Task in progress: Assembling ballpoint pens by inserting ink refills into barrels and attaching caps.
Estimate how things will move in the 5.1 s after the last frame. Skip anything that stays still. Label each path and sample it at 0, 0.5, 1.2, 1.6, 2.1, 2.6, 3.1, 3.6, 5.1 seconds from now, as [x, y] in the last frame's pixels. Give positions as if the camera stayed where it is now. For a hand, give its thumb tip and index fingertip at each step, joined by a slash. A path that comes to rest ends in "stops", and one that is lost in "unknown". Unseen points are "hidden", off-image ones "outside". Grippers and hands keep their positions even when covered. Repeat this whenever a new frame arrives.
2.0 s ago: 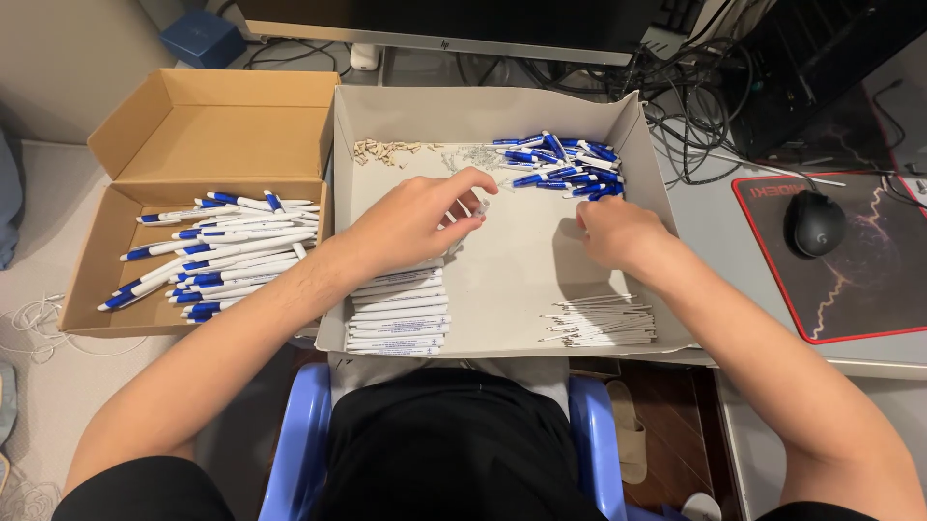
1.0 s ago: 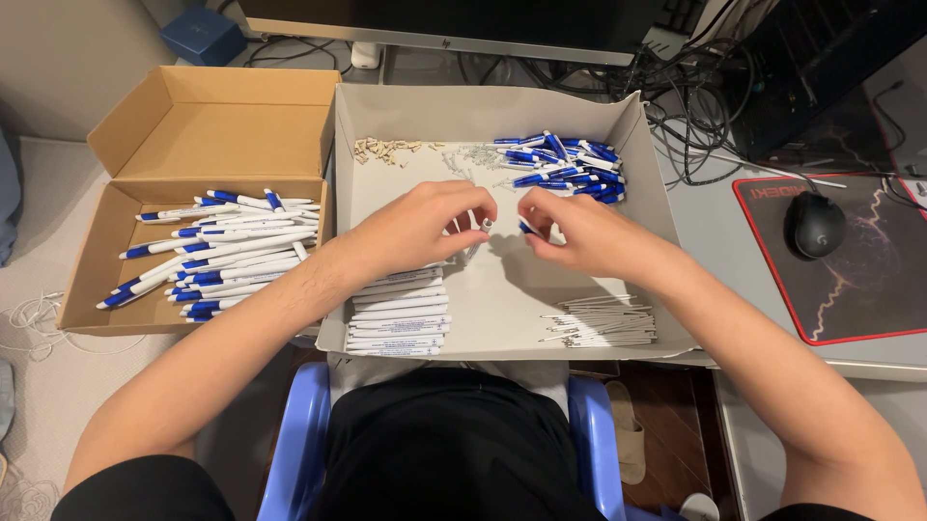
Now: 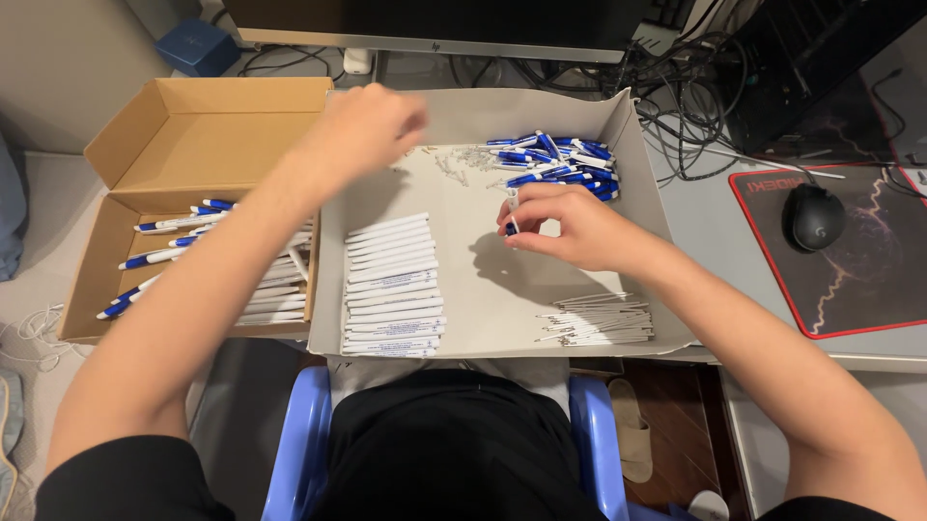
blue pen cap with white clip: [511, 223] [511, 222] [512, 207] [508, 215] [506, 221] [502, 227] [502, 227] [506, 213] [522, 193]
small beige click piece: hidden hidden [458, 179] [487, 208] [496, 225] hidden hidden hidden hidden
left hand: [410, 130]/[410, 131] [395, 156]/[397, 155] [454, 181]/[456, 175] [479, 207]/[485, 206] [490, 222]/[495, 228] [494, 228]/[489, 223] [494, 230]/[488, 226] [495, 224]/[491, 221] [478, 202]/[493, 192]
right hand: [509, 242]/[503, 239] [508, 244]/[503, 238] [512, 224]/[507, 225] [508, 236]/[503, 235] [504, 238]/[506, 234] [501, 246]/[505, 249] [500, 244]/[507, 254] [506, 232]/[509, 240] [514, 201]/[506, 198]

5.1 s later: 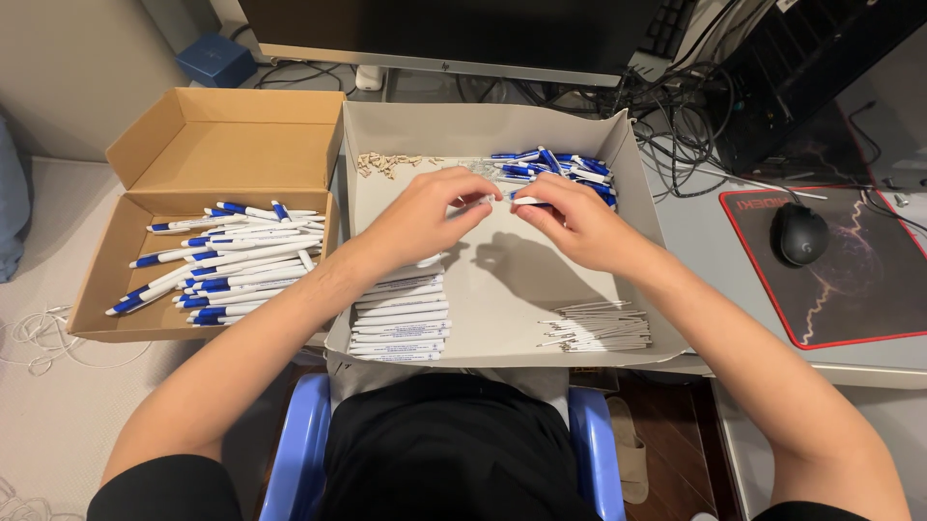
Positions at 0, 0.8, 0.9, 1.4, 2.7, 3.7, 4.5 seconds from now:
white pen barrel: [466, 210] [465, 215] [465, 217] [466, 221] [472, 231] stops
blue pen cap with white clip: [527, 201] [512, 213] [510, 216] [512, 220] [506, 228] stops
left hand: [486, 209]/[499, 199] [492, 220]/[490, 209] [492, 223]/[491, 211] [496, 228]/[492, 220] [497, 241]/[498, 225] [494, 233]/[496, 228] [493, 231]/[490, 249]
right hand: [520, 208]/[511, 206] [518, 223]/[511, 211] [516, 225]/[507, 213] [516, 228]/[505, 217] [516, 224]/[515, 242] [515, 237]/[507, 228] [518, 237]/[511, 233]

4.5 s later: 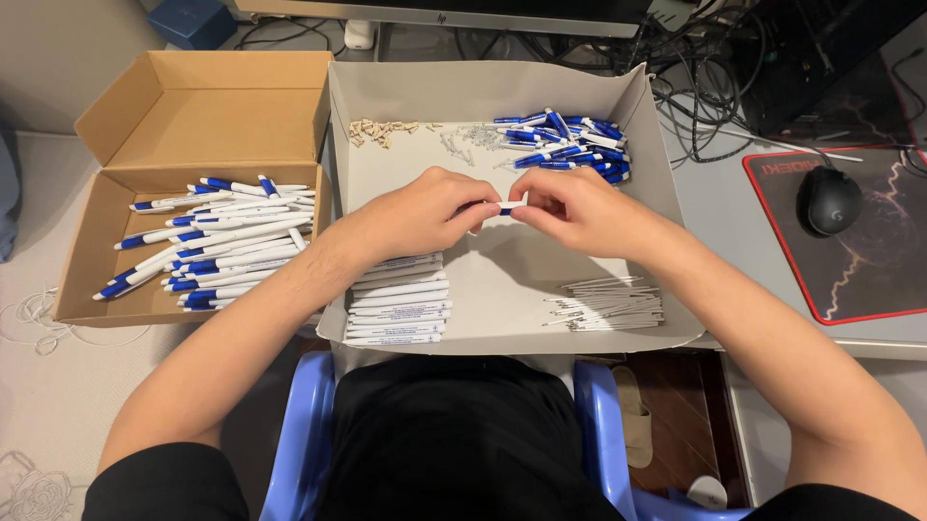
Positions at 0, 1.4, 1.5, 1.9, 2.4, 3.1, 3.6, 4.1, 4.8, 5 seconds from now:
white pen barrel: [471, 210] [467, 235] [471, 241] [473, 240] [477, 241] [476, 241] stops
blue pen cap with white clip: [510, 207] [509, 235] [511, 239] [514, 240] [510, 242] [508, 239] [516, 231] stops
left hand: [495, 205]/[492, 225] [479, 237]/[480, 238] [487, 245]/[486, 243] [488, 247]/[490, 242] [489, 247]/[495, 242] [482, 249]/[492, 241] [482, 254]/[490, 233] [483, 240]/[486, 242] stops
right hand: [523, 212]/[515, 207] [518, 244]/[521, 235] [514, 247]/[522, 248] [510, 255]/[507, 236] [517, 229]/[541, 255] [521, 232]/[528, 246] [517, 237]/[516, 228] [516, 232]/[523, 246] [520, 229]/[527, 245] [514, 244]/[507, 222]

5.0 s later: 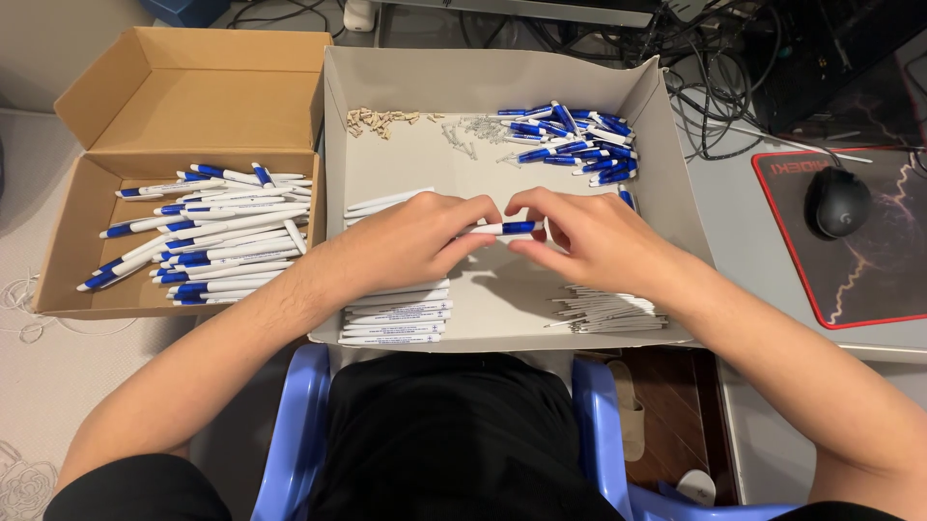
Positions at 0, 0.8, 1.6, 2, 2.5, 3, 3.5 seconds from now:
white pen barrel: [477, 230] [478, 226] [476, 208] [478, 211] [390, 131] [224, 155] [184, 176]
blue pen cap with white clip: [519, 227] [522, 223] [518, 205] [515, 211] [413, 83] [210, 59] [146, 102]
left hand: [489, 238]/[488, 235] [489, 232]/[492, 227] [476, 214]/[488, 218] [477, 216]/[492, 215] [399, 138]/[392, 30] [220, 111]/[213, 37] [156, 140]/[127, 73]
right hand: [518, 241]/[512, 218] [525, 229]/[518, 219] [529, 215]/[517, 197] [533, 210]/[532, 233] [539, 227]/[521, 211] [540, 231]/[524, 225] [543, 234]/[529, 230]

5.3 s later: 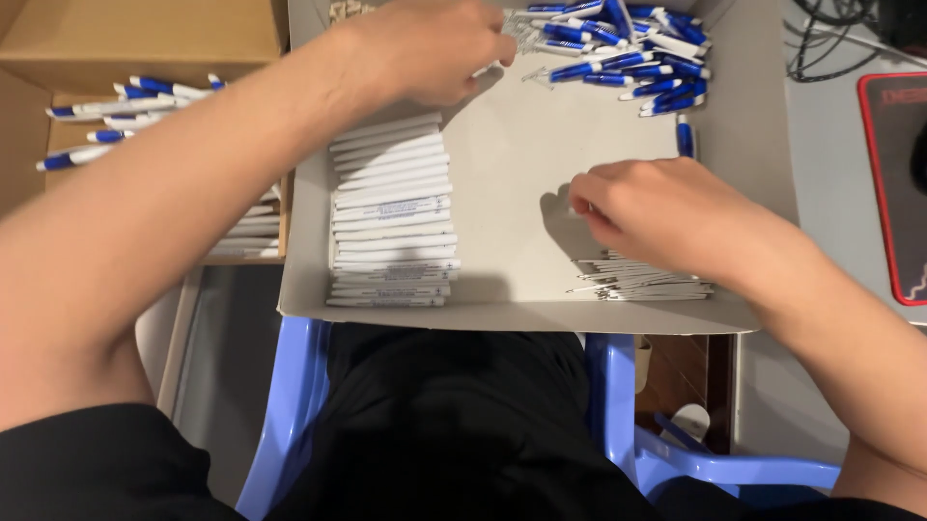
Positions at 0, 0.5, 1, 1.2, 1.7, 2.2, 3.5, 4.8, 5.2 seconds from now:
small metal spring: hidden hidden [488, 81] [486, 107] [481, 173] [495, 168] [525, 145] [575, 59] [616, 21]
thin white ink refill: hidden [579, 203] [579, 183] [576, 188] [579, 186] [550, 161] [569, 146] [624, 80] [662, 56]
right hand: [600, 212]/[599, 216] [590, 204]/[587, 199] [598, 192]/[596, 180] [593, 194]/[592, 186] [587, 194]/[578, 181] [547, 167]/[538, 161] [544, 152]/[546, 141] [597, 68]/[601, 79] [632, 31]/[637, 42]

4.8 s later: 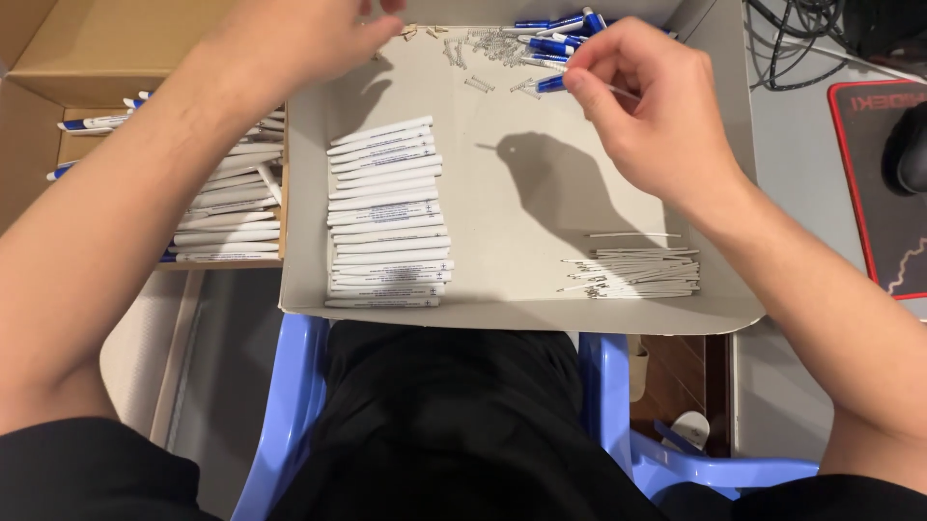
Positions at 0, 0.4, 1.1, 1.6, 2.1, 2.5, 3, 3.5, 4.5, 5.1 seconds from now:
small metal spring: [555, 65] [590, 29] [613, 9] [552, 110] [514, 173] [514, 173] [514, 173] [514, 173] hidden hidden
thin white ink refill: [601, 84] [635, 61] [648, 44] [602, 68] [563, 124] [526, 175] [556, 137] [554, 130] [570, 116] [571, 116]
blue pen cap with white clip: hidden hidden [570, 52] [529, 16] [450, 103] [450, 112] [465, 116] [470, 125] [495, 178] [495, 168]
left hand: [391, 24]/[386, 22] [523, 70]/[530, 64] [561, 72]/[588, 45] [523, 22]/[507, 33] [441, 107]/[435, 91] [446, 115]/[440, 105] [454, 120]/[457, 120] [455, 134]/[455, 128] [477, 171]/[479, 169] [377, 104]/[389, 111]
right hand: [576, 73]/[580, 83] [605, 38]/[611, 48] [629, 21]/[626, 34] [602, 45]/[602, 55] [573, 123]/[569, 136] [528, 168]/[530, 186] [539, 137]/[536, 143] [536, 133]/[532, 137] [554, 122]/[552, 128] [564, 126]/[550, 126]

